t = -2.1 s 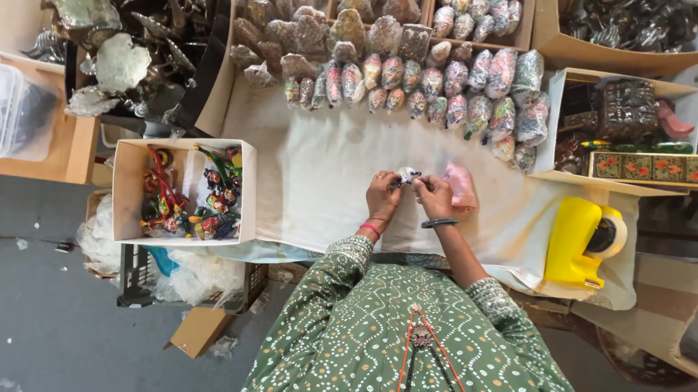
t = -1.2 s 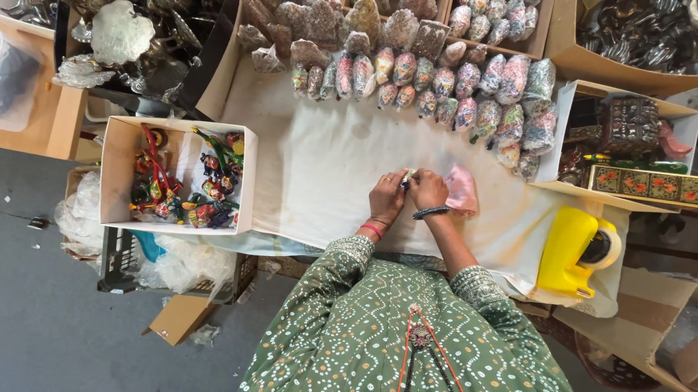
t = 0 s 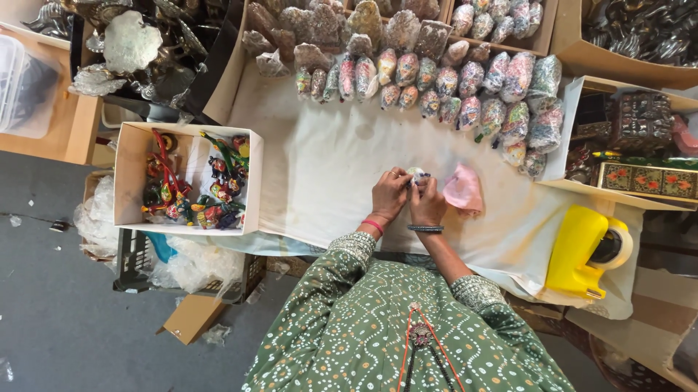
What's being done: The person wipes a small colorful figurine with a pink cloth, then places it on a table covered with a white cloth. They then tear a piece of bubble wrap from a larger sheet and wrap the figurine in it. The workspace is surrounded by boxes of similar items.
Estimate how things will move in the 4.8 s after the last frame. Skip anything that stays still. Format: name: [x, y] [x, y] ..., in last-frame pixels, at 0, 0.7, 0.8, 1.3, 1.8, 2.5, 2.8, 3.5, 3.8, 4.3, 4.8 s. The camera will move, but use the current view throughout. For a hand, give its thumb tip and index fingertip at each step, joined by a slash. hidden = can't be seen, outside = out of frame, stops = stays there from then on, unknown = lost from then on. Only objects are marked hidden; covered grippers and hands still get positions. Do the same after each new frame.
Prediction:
white painted figurine in bubble wrap: [417, 176] [414, 173] [415, 173] [413, 169] [405, 164] [405, 172] [403, 165] [412, 172] [413, 168] [431, 162] [445, 148]
left hand: [408, 184]/[412, 175] [407, 182]/[411, 174] [407, 182]/[411, 174] [403, 174]/[408, 169] [396, 169]/[399, 163] [389, 165]/[395, 167] [388, 166]/[398, 166] [402, 167]/[406, 167] [401, 165]/[406, 164] [378, 156]/[372, 153] [362, 163]/[348, 151]
right hand: [413, 183]/[423, 183] [415, 181]/[414, 186] [415, 181]/[414, 186] [412, 176]/[418, 179] [407, 173]/[415, 175] [410, 192]/[419, 164] [412, 188]/[427, 159] [410, 184]/[422, 164] [412, 183]/[422, 169] [435, 175]/[442, 166] [447, 158]/[455, 152]

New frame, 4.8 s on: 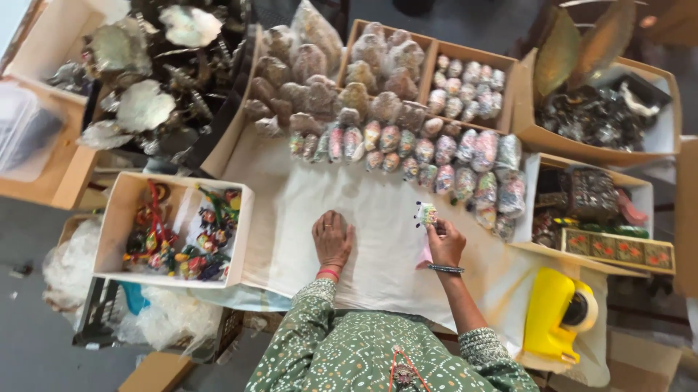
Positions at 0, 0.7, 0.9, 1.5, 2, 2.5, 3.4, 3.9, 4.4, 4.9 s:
white painted figurine in bubble wrap: [426, 215] [383, 195] [378, 195] [311, 201] [293, 207] [258, 159] [272, 141] stops
pink cloth: [426, 255] [426, 255] [426, 255] [426, 255] [426, 255] [426, 255] [426, 255] [426, 255] [425, 240] [400, 233]
left hand: [351, 225]/[338, 213] [343, 225]/[329, 213] [342, 226]/[329, 214] [319, 219]/[308, 202] [308, 217]/[301, 199] [273, 172]/[268, 155] [283, 159]/[271, 139] [285, 168]/[274, 153] [298, 244]/[293, 227] [305, 266]/[303, 255]
right hand: [428, 224]/[436, 219] [388, 202]/[395, 198] [382, 203]/[391, 196] [330, 201]/[332, 203] [306, 214]/[311, 209] [353, 216]/[358, 209] [377, 225]/[378, 218] [378, 226]/[379, 220] [415, 244]/[434, 233] [402, 242]/[401, 230]

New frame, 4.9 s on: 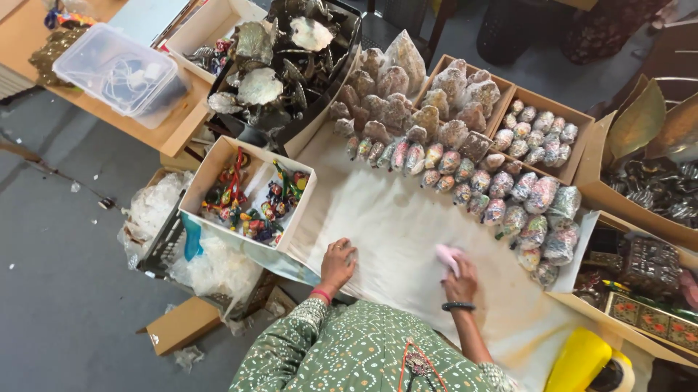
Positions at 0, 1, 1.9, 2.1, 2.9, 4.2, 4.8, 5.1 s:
pink cloth: [449, 258] [437, 231] [438, 235] [434, 235] [452, 274] [447, 235] [445, 225] [437, 231]
dark red painted figurine: [275, 189] [275, 189] [273, 187] [271, 200] [420, 207] [432, 238] [433, 235] [424, 232]
left hand: [355, 261]/[356, 250] [260, 216]/[261, 210] [282, 183]/[274, 187] [269, 191]/[272, 194] [408, 191]/[428, 193] [426, 213]/[426, 208] [430, 221]/[434, 216] [414, 212]/[426, 216]
right hand: [451, 266]/[453, 253] [427, 247]/[436, 230] [429, 243]/[440, 234] [427, 235]/[447, 225] [458, 286]/[454, 270] [447, 234]/[445, 225] [441, 227]/[444, 228] [427, 237]/[443, 226]

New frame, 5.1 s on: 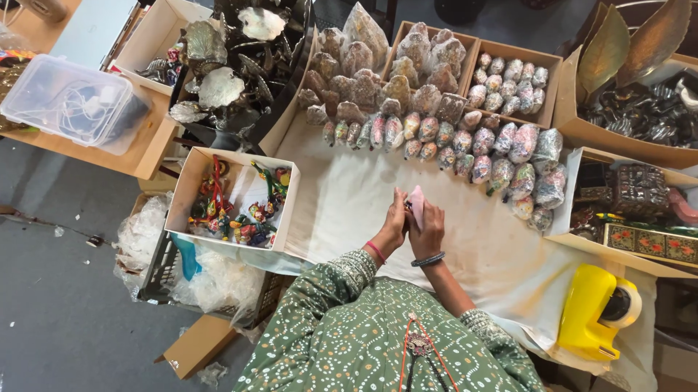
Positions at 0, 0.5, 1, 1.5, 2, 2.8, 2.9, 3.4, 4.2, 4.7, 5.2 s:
pink cloth: [417, 205] [423, 213] [426, 208] [443, 216] [460, 213] [430, 200] [430, 205] [443, 210] [450, 235] [455, 268] [458, 276]
dark red painted figurine: [408, 208] [412, 214] [417, 220] [427, 208] [428, 202] [414, 203] [413, 196] [429, 197] [423, 204] [426, 229] [426, 229]
left hand: [394, 190]/[408, 191] [411, 196]/[428, 207] [410, 195]/[428, 198] [426, 204]/[426, 205] [426, 203]/[425, 199] [423, 207]/[422, 200] [418, 202]/[418, 195] [424, 202]/[427, 190] [426, 211]/[424, 199] [417, 212]/[423, 209] [431, 248]/[408, 223]
right hand: [409, 212]/[422, 198] [415, 216]/[426, 218] [415, 212]/[431, 201] [442, 206]/[445, 211] [467, 203]/[466, 212] [436, 196]/[436, 196] [429, 208]/[435, 197] [441, 208]/[448, 198] [442, 228]/[450, 223] [458, 256]/[470, 250] [463, 263]/[470, 255]

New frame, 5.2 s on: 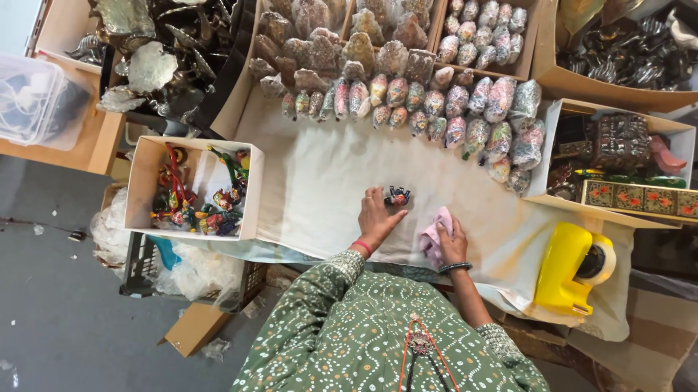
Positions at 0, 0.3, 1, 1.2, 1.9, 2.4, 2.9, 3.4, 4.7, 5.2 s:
pink cloth: [435, 236] [435, 236] [431, 227] [428, 228] [391, 168] [402, 193] [399, 182] [399, 185] [392, 175] [392, 183]
dark red painted figurine: [398, 197] [403, 190] [389, 181] [389, 181] [381, 181] [391, 178] [388, 177] [385, 178] [384, 185] [391, 174]
left hand: [405, 212]/[380, 188] [402, 198]/[398, 181] [381, 190]/[381, 171] [380, 190]/[381, 177] [383, 179]/[385, 181] [385, 172]/[383, 176] [386, 172]/[386, 176] [380, 170]/[385, 174] [393, 189]/[389, 184] [391, 187]/[391, 172]
right hand: [439, 223]/[446, 213] [439, 223]/[442, 215] [434, 217]/[437, 211] [433, 217]/[438, 212] [393, 160]/[397, 163] [406, 193]/[411, 185] [403, 182]/[404, 168] [402, 181]/[411, 169] [397, 183]/[391, 170] [397, 193]/[391, 177]

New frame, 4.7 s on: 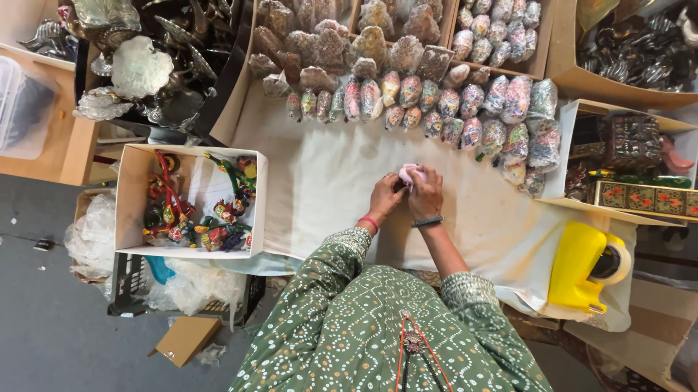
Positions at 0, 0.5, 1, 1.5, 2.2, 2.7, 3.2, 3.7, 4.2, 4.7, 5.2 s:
pink cloth: [410, 174] [410, 183] [421, 178] [417, 188] [410, 180] [407, 165] [420, 182] [414, 194] [425, 200] [410, 172] [410, 174]
left hand: [409, 188]/[405, 182] [408, 186]/[407, 170] [411, 187]/[407, 171] [411, 187]/[407, 170] [407, 186]/[406, 172] [406, 186]/[403, 171] [405, 182]/[401, 169] stops
right hand: [415, 182]/[410, 169] [415, 193]/[410, 176] [427, 178]/[422, 167] [423, 191]/[422, 178] [411, 192]/[411, 172] [404, 166]/[408, 156] [409, 177]/[420, 175] [409, 178]/[420, 186] [432, 189]/[439, 189] [410, 167]/[415, 161] [414, 171]/[419, 167]

